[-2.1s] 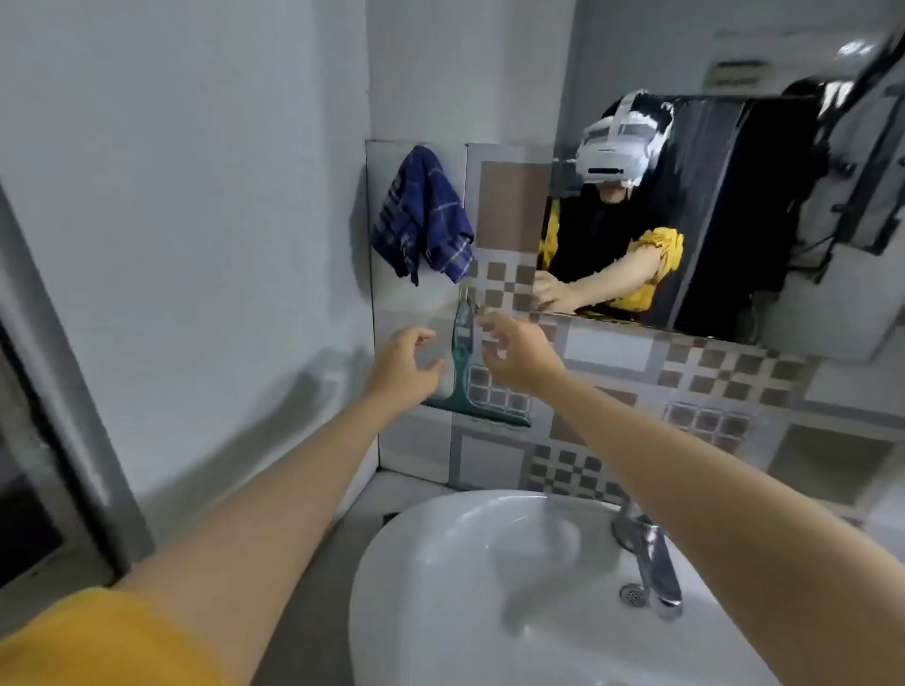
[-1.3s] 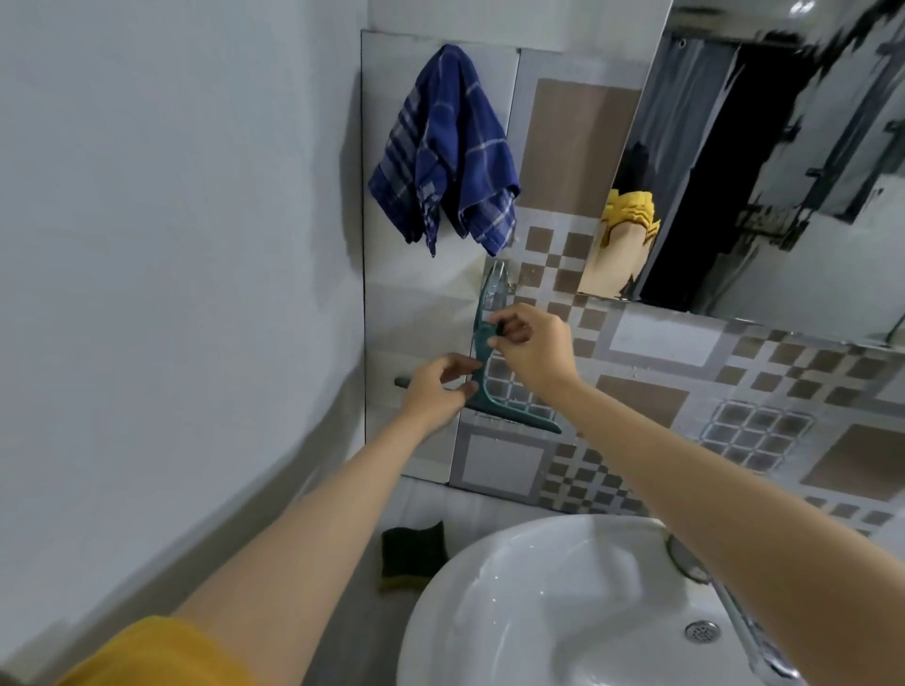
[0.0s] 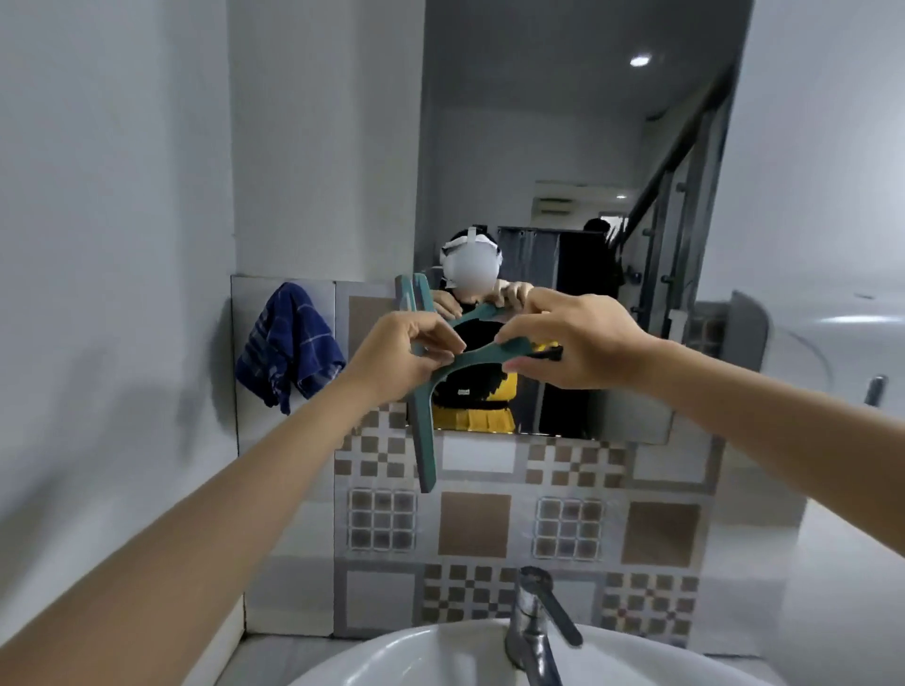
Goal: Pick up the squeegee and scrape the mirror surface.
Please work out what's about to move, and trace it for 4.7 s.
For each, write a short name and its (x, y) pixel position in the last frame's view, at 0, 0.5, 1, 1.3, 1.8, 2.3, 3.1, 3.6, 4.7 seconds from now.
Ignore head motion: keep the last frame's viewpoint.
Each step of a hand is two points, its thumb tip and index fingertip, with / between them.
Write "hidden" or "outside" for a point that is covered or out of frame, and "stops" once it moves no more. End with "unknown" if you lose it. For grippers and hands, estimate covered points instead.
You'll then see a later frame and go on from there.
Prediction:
teal squeegee: (467, 359) (508, 116) (468, 43) (470, 46) (578, 46) (673, 62) (725, 105) (625, 138) (504, 169)
left hand: (452, 359)/(466, 348) (427, 276)/(408, 209) (423, 287)/(417, 205) (422, 288)/(416, 207) (417, 288)/(417, 206) (412, 289)/(418, 207) (409, 292)/(416, 212) (406, 285)/(416, 209) (418, 295)/(417, 228)
right hand: (505, 368)/(497, 342) (546, 120)/(544, 99) (494, 36)/(494, 13) (496, 44)/(498, 21) (608, 51)/(614, 34) (707, 69)/(713, 53) (730, 131)/(740, 138) (621, 149)/(623, 158) (524, 199)/(534, 186)

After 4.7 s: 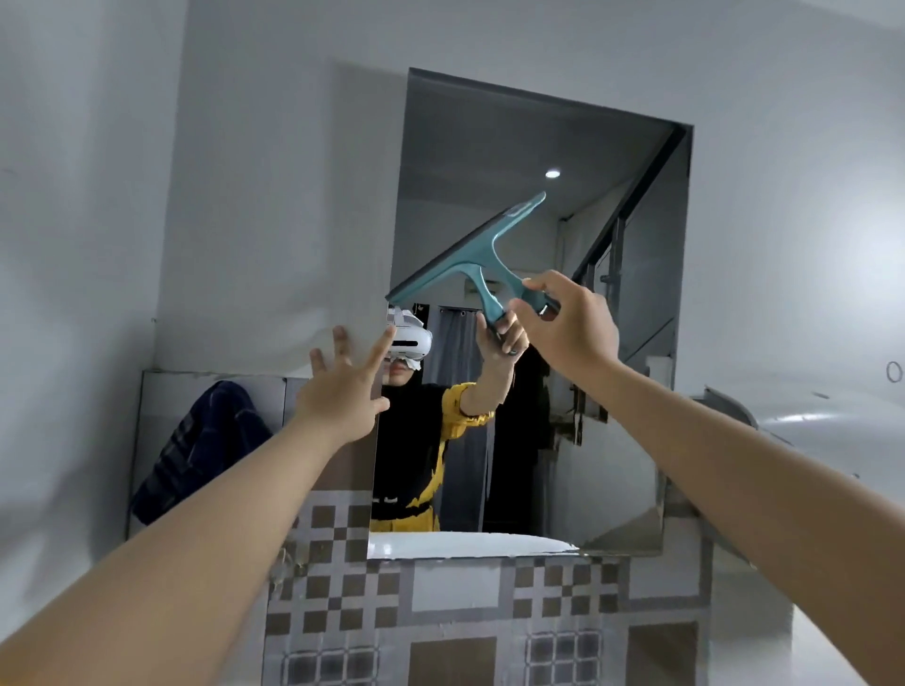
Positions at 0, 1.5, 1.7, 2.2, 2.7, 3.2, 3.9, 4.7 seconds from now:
teal squeegee: (495, 266) (664, 337) (656, 350) (559, 357) (447, 364) (476, 361) (575, 382) (618, 437)
left hand: (388, 394)/(390, 320) (394, 422)/(383, 337) (389, 421)/(387, 341) (385, 461)/(383, 379) (381, 465)/(377, 383) (380, 498)/(376, 410) (327, 492)/(320, 400) (380, 502)/(374, 410)
right hand: (516, 297)/(523, 283) (676, 381)/(686, 376) (655, 379)/(663, 381) (545, 364)/(556, 380) (425, 390)/(440, 398) (491, 408)/(505, 392) (605, 428)/(612, 410) (609, 467)/(625, 472)

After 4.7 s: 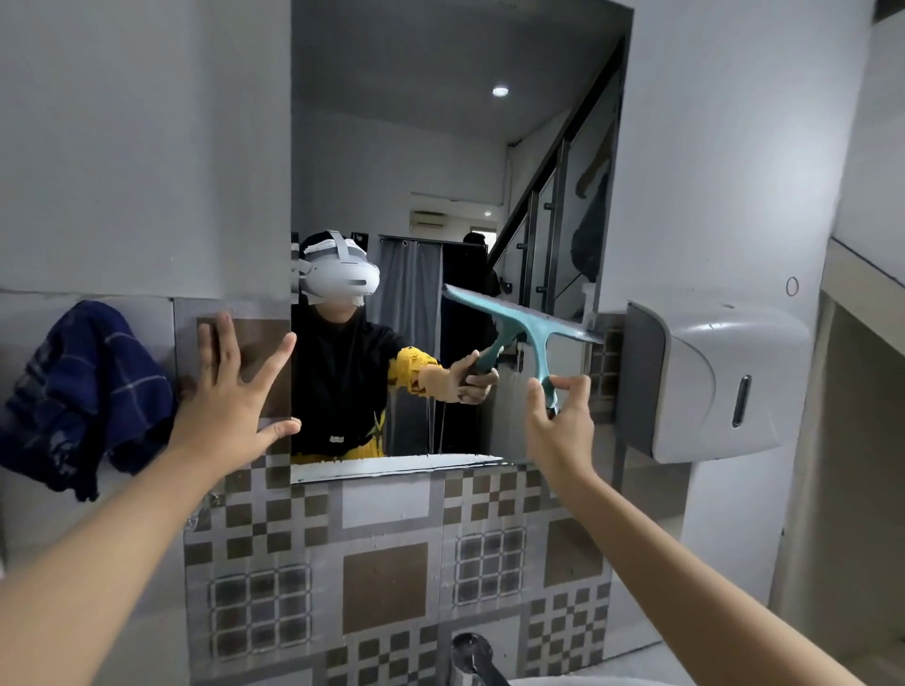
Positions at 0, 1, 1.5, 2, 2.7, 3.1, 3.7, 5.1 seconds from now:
teal squeegee: (540, 349) (368, 359) (374, 362) (431, 365) (550, 396) (554, 427) (511, 438) (396, 476)
left hand: (300, 427)/(285, 331) (299, 464)/(284, 368) (299, 467)/(286, 383) (299, 467)/(286, 398) (297, 470)/(284, 400) (295, 470)/(286, 400) (297, 468)/(286, 400) (263, 491)/(264, 421)
right hand: (531, 378)/(546, 383) (336, 392)/(358, 399) (380, 421)/(400, 410) (459, 412)/(471, 388) (570, 441)/(582, 430) (554, 474)/(567, 476) (496, 455)/(503, 467) (397, 540)/(414, 529)

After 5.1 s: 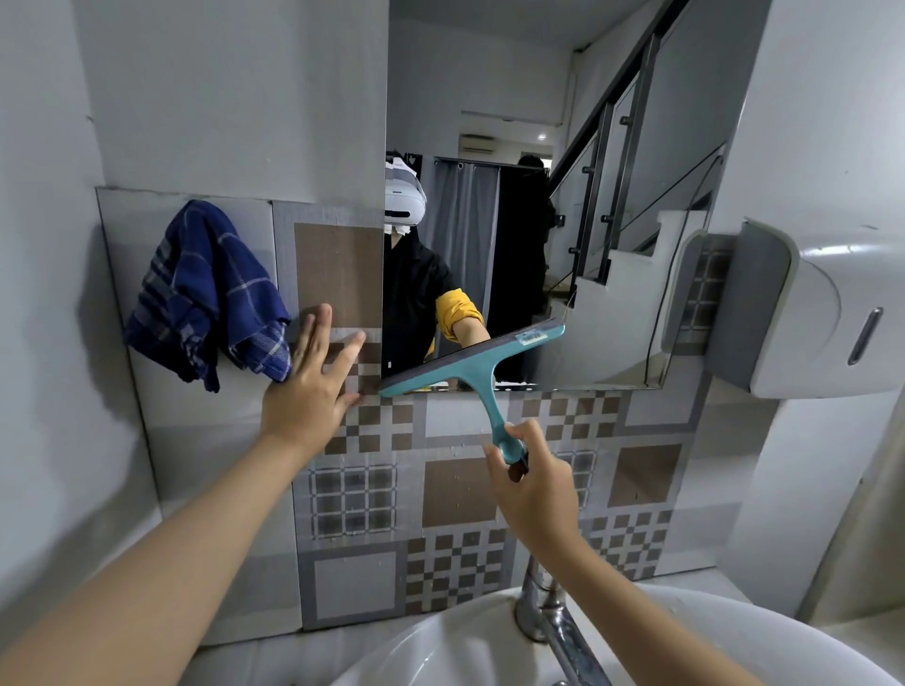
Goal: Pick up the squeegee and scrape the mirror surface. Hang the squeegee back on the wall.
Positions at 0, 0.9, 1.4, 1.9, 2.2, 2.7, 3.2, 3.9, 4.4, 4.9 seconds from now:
teal squeegee: (485, 390) (559, 411) (621, 424) (662, 454) (656, 424) (493, 458) (391, 471) (306, 485) (302, 500) (300, 491)
left hand: (355, 397)/(356, 331) (359, 396)/(357, 332) (357, 396)/(355, 336) (354, 396)/(355, 337) (384, 404)/(361, 341) (506, 491)/(517, 460) (388, 500)/(412, 470) (302, 499)/(290, 448) (299, 511)/(285, 470) (220, 320)/(203, 297)
right hand: (486, 449)/(503, 440) (592, 461)/(605, 439) (650, 467)/(665, 452) (697, 501)/(709, 488) (693, 480)/(708, 463) (549, 506)/(538, 466) (476, 383)/(479, 339) (300, 404)/(304, 369) (304, 406)/(307, 387) (228, 231)/(237, 210)

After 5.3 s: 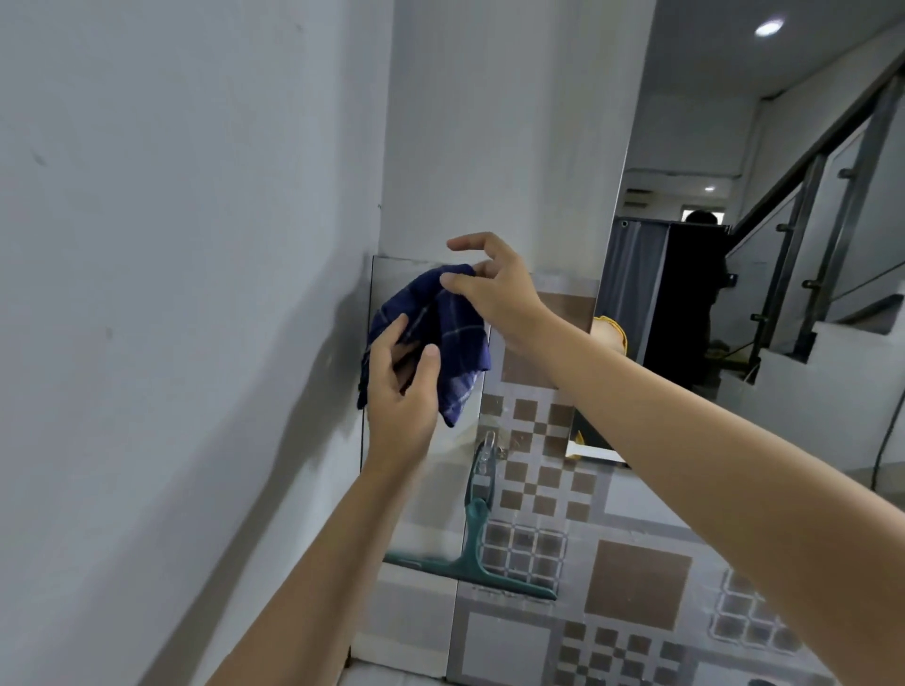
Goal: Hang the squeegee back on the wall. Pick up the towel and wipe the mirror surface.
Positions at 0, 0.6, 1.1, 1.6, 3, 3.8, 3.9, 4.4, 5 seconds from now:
blue plaid towel: (436, 332) (517, 349) (698, 406) (895, 400) outside outside outside outside outside
left hand: (430, 348)/(413, 313) (487, 327)/(490, 317) (711, 319)/(727, 271) outside outside/(885, 36) (623, 268)/(658, 105) (620, 269)/(658, 105) (614, 266)/(652, 112) (622, 267)/(664, 110)
right hand: (444, 280)/(450, 250) (535, 275)/(554, 243) (808, 381)/(810, 320) outside outside outside outside outside (887, 49)/outside

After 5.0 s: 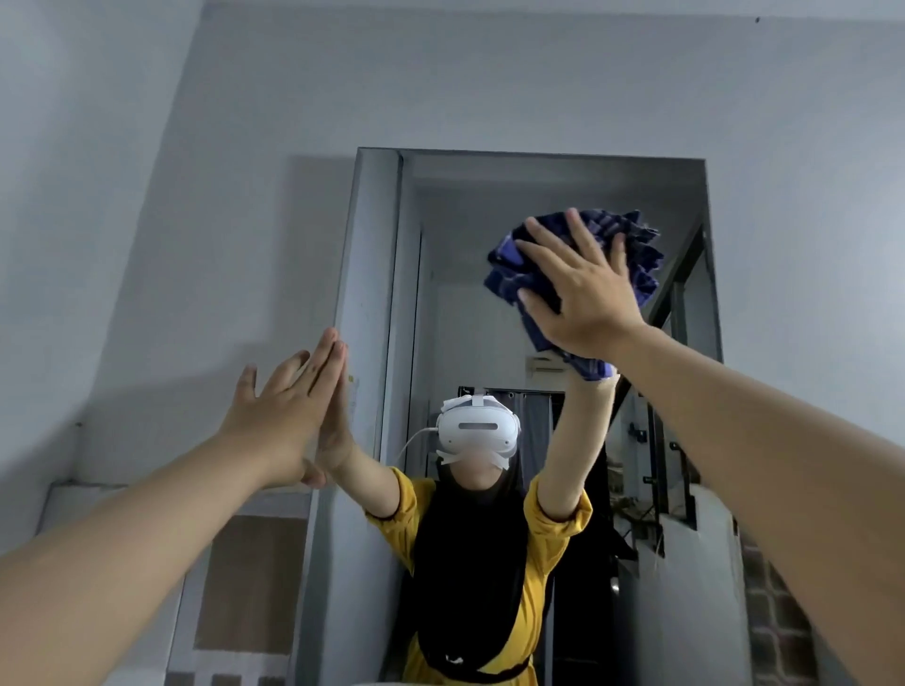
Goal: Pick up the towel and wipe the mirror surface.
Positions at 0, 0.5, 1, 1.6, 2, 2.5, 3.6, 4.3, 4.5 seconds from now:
blue plaid towel: (577, 283) (700, 341) (548, 365) (377, 337) (437, 373) (646, 392) (423, 447) (501, 501) (605, 519)
left hand: (334, 482)/(338, 333) (338, 481)/(340, 334) (336, 481)/(334, 352) (318, 548)/(308, 425) (315, 550)/(307, 429) (319, 553)/(311, 431) (308, 656)/(311, 519) (306, 670)/(310, 522) (307, 670)/(310, 521)
right hand: (520, 287)/(521, 241) (653, 311)/(692, 278) (509, 317)/(568, 301) (319, 320)/(336, 272) (381, 383)/(376, 333) (589, 381)/(598, 330) (357, 438)/(383, 382) (444, 531)/(442, 468) (551, 520)/(564, 461)

